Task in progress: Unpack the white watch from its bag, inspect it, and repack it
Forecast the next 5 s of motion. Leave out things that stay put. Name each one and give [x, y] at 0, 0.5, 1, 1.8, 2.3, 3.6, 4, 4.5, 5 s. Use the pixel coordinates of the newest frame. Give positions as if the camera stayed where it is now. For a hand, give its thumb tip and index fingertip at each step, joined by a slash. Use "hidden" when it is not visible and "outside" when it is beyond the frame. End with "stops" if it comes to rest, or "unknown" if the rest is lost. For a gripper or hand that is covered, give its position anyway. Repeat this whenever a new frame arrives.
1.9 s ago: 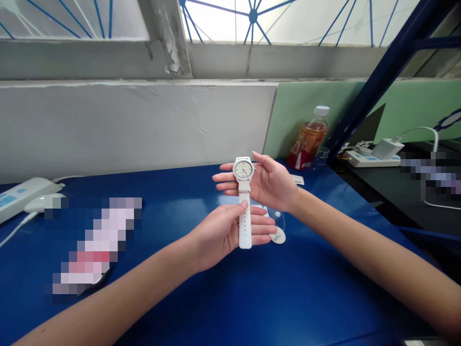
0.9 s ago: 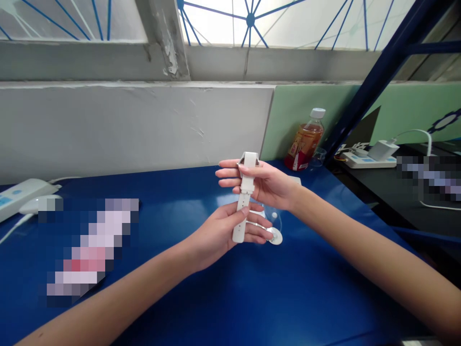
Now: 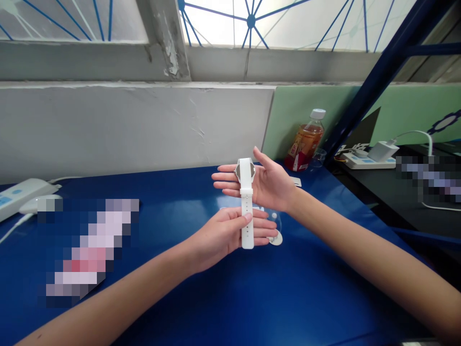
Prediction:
white wristwatch: [246, 190] [246, 189] [247, 183] [259, 205] [255, 209] [250, 202] [234, 185] [258, 214] [268, 201]
left hand: [260, 214]/[271, 218] [259, 213]/[268, 216] [245, 195]/[266, 205] [267, 217]/[275, 224] [264, 215]/[268, 226] [261, 204]/[265, 221] [236, 196]/[239, 192] [247, 223]/[256, 213] [257, 239]/[253, 209]
right hand: [251, 149]/[220, 169] [252, 150]/[221, 169] [252, 154]/[232, 157] [270, 168]/[242, 178] [288, 164]/[241, 179] [273, 168]/[254, 170] [284, 206]/[272, 184] [272, 229]/[258, 214] [287, 207]/[273, 199]

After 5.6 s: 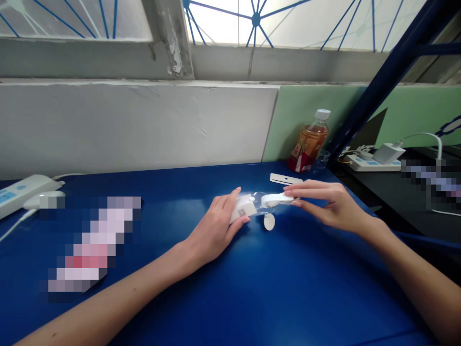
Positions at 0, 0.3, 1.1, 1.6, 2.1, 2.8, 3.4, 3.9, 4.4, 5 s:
white wristwatch: [275, 200] [268, 209] [269, 214] [266, 214] [264, 213] hidden hidden hidden hidden hidden
clear plastic bag with white card: [250, 208] [250, 217] stops
left hand: [246, 217]/[243, 190] [251, 226]/[251, 205] [257, 235]/[252, 207] [255, 235]/[252, 207] [256, 235]/[253, 207] [252, 232]/[249, 207] stops
right hand: [297, 205]/[284, 197] [281, 215]/[269, 208] [280, 212]/[271, 203] [278, 220]/[268, 215] [278, 219]/[270, 211] [271, 243]/[257, 224] [276, 220]/[264, 211] [266, 246]/[254, 210] [263, 247]/[254, 209] [259, 248]/[252, 211]

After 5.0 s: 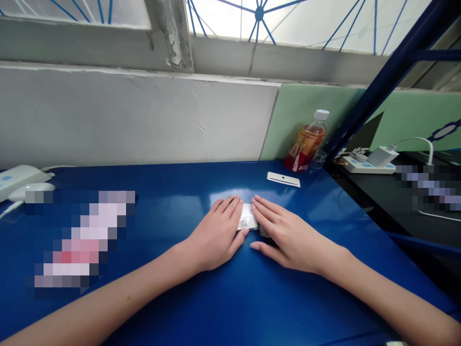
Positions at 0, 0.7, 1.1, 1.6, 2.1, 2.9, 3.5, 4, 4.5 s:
white wristwatch: hidden hidden hidden hidden [273, 203] [259, 213] stops
clear plastic bag with white card: [247, 217] [248, 218] [249, 217] [253, 220] [268, 207] [263, 225] [259, 226] stops
left hand: [248, 230]/[246, 205] [248, 234]/[245, 206] [250, 230]/[246, 205] [251, 232]/[253, 203] [249, 231]/[244, 194] [253, 250]/[254, 198] [253, 248]/[250, 202] [250, 241]/[246, 202] [252, 249]/[249, 201]
right hand: [254, 246]/[249, 209] [251, 238]/[244, 214] [263, 215]/[251, 208] [272, 213]/[260, 210] [288, 190]/[284, 193] [270, 201]/[263, 196] [273, 250]/[259, 197] [271, 249]/[259, 198] [273, 249]/[262, 195]

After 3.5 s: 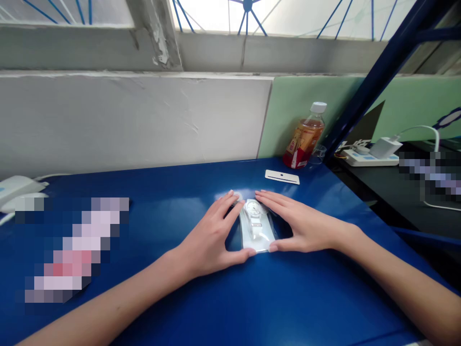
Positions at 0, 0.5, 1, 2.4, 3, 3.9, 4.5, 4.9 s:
white wristwatch: [254, 216] [254, 214] [253, 214] [255, 213] [256, 214] [252, 207] hidden hidden
clear plastic bag with white card: [256, 227] [256, 226] [256, 226] [250, 217] [249, 217] [250, 211] [251, 215] [251, 218]
left hand: [251, 251]/[246, 203] [248, 243]/[243, 202] [250, 251]/[246, 202] [246, 236]/[242, 202] [239, 243]/[232, 201] [233, 223]/[237, 206] [236, 237]/[239, 196] [236, 232]/[239, 203]
right hand: [272, 252]/[256, 197] [270, 251]/[256, 197] [272, 251]/[259, 194] [272, 224]/[263, 212] [274, 238]/[259, 198] [273, 225]/[258, 209] [270, 205]/[261, 196] [269, 227]/[258, 199]

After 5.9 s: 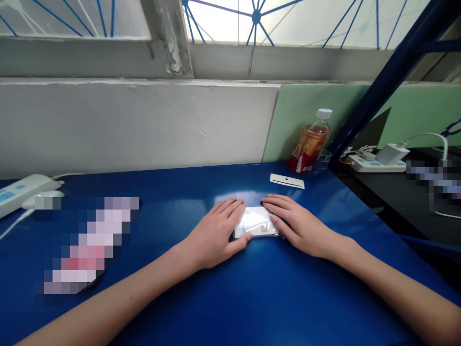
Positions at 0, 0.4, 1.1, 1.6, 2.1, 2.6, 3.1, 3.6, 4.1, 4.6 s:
white wristwatch: hidden hidden hidden hidden [273, 212] [274, 217] [286, 205] [307, 208] [259, 193] [249, 201]
left hand: [251, 236]/[248, 208] [251, 236]/[249, 209] [239, 230]/[240, 207] [249, 236]/[248, 211] [244, 229]/[242, 208] [245, 231]/[244, 209] [242, 227]/[242, 207] [246, 235]/[243, 203] [260, 229]/[264, 224] [262, 213]/[272, 230]
right hand: [271, 220]/[258, 207] [276, 217]/[259, 200] [278, 219]/[274, 219] [270, 229]/[262, 217] [284, 220]/[276, 213] [273, 231]/[262, 215] [284, 210]/[280, 203] [312, 188]/[301, 200] [253, 158]/[248, 180] [257, 158]/[219, 176]

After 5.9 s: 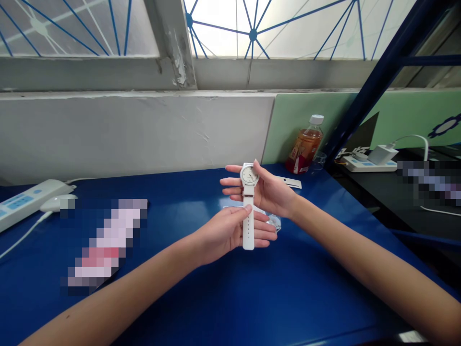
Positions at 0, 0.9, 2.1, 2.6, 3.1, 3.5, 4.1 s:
white wristwatch: [249, 193] [250, 191] [254, 195] [253, 195] [250, 193] [251, 195] [261, 180]
left hand: [255, 205]/[271, 222] [254, 204]/[267, 216] [264, 217]/[274, 224] [263, 215]/[273, 223] [260, 211]/[267, 219] [260, 212]/[268, 219] [240, 197]/[264, 205]
right hand: [253, 160]/[227, 169] [254, 165]/[232, 170] [248, 170]/[231, 173] [255, 160]/[228, 176] [257, 159]/[229, 172] [255, 163]/[228, 176] [269, 150]/[269, 155]

